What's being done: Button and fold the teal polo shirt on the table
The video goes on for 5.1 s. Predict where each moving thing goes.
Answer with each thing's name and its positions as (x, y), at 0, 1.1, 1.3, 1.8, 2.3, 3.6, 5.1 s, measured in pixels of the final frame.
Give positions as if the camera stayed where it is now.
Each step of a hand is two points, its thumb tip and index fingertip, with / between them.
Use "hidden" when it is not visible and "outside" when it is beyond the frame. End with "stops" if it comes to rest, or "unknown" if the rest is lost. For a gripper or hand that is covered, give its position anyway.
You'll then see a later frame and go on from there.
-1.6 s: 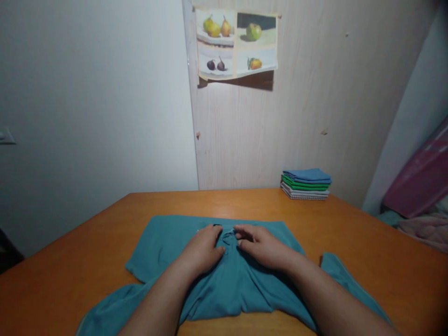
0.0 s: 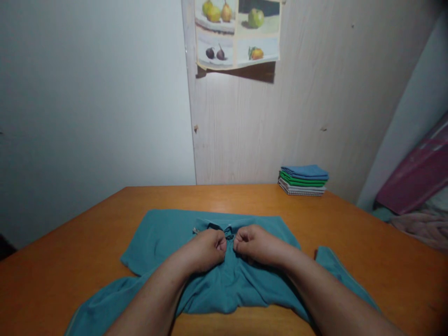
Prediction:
left hand: (219, 255)/(223, 256) (228, 240)/(228, 243) (226, 242)/(227, 242) (223, 241)/(223, 233) (225, 243)/(224, 242) (227, 244)/(223, 231) (226, 243)/(235, 231)
right hand: (238, 252)/(238, 253) (237, 247)/(234, 248) (236, 251)/(232, 251) (235, 250)/(232, 246) (234, 251)/(231, 241) (230, 250)/(233, 245) (236, 243)/(240, 247)

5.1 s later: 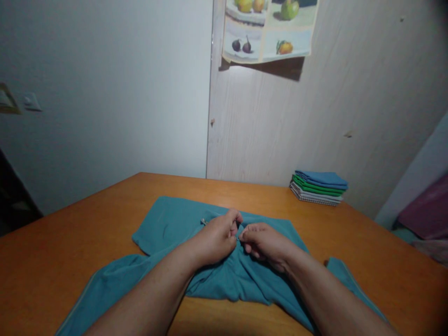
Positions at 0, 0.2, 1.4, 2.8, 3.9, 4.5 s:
left hand: (232, 237)/(242, 226) (231, 237)/(243, 226) (232, 244)/(232, 218) (228, 230)/(231, 233) (234, 228)/(230, 228) (231, 229)/(228, 224)
right hand: (242, 239)/(245, 243) (242, 239)/(244, 242) (249, 224)/(250, 222) (238, 235)/(238, 233) stops

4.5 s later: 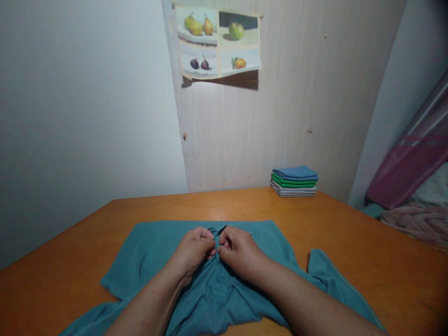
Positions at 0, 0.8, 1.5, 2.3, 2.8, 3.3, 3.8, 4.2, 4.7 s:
left hand: (215, 245)/(212, 241) (215, 247)/(209, 236) (217, 248)/(213, 236) (219, 248)/(215, 235) (206, 233)/(206, 230) (206, 235)/(205, 221) (207, 233)/(209, 231) (214, 245)/(213, 251) (215, 238)/(214, 240)
right hand: (225, 250)/(222, 248) (221, 253)/(220, 249) (225, 247)/(223, 249) (225, 244)/(229, 248) (229, 233)/(232, 235) (230, 237)/(225, 237) (229, 234)/(227, 233) (226, 242)/(221, 237) (227, 259)/(228, 261)

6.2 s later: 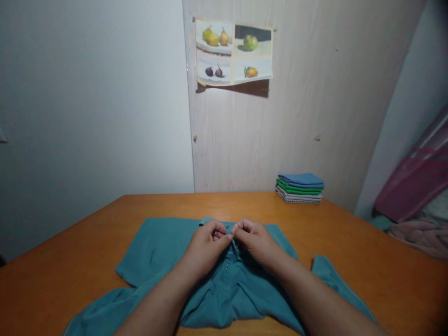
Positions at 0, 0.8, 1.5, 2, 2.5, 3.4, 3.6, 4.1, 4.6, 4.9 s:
left hand: (233, 236)/(228, 235) (231, 246)/(227, 242) (230, 249)/(225, 240) (229, 246)/(227, 240) (225, 240)/(227, 242) (226, 245)/(223, 245) (224, 244)/(220, 244) (222, 244)/(217, 236) (229, 245)/(229, 236) (229, 240)/(222, 234)
right hand: (233, 231)/(235, 236) (236, 240)/(234, 243) (230, 237)/(232, 240) (232, 241)/(233, 236) (231, 240)/(232, 238) (231, 246)/(230, 237) (233, 249)/(230, 236) (230, 238)/(232, 230) (234, 241)/(234, 230) (233, 243)/(231, 233)

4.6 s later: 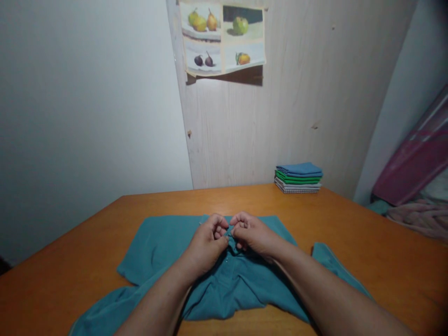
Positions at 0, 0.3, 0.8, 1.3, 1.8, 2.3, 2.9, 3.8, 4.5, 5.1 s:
left hand: (229, 240)/(228, 231) (228, 235)/(221, 229) (226, 238)/(221, 230) (231, 233)/(223, 229) (227, 235)/(226, 224) (212, 223)/(213, 217) (220, 226)/(226, 222) (212, 226)/(220, 220) (199, 232)/(203, 225) (199, 229)/(201, 217)
right hand: (234, 235)/(233, 225) (233, 237)/(230, 227) (230, 235)/(230, 227) (231, 233)/(231, 225) (235, 233)/(231, 223) (235, 237)/(233, 225) (238, 236)/(233, 224) (245, 214)/(243, 209) (245, 229)/(241, 221) (247, 233)/(236, 217)

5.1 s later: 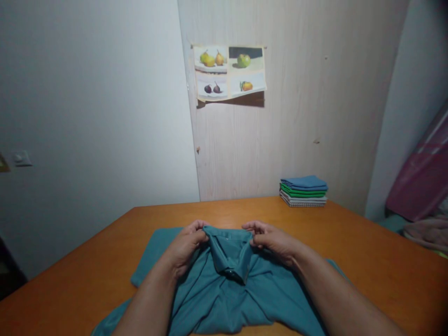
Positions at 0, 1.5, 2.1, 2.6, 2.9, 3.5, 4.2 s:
teal polo shirt: (230, 287) (227, 276) (225, 274) (223, 273) (226, 275) (230, 277) (224, 275)
left hand: (208, 241)/(210, 229) (206, 228)/(195, 228) (207, 228)/(201, 220) (216, 224)/(211, 216) (214, 219)/(213, 215) (193, 209)/(207, 218) (211, 222)/(209, 225)
right hand: (254, 246)/(242, 230) (261, 236)/(262, 229) (256, 241)/(248, 229) (238, 243)/(236, 239) (240, 235)/(242, 243) (243, 236)/(248, 243) (242, 246)/(236, 236)

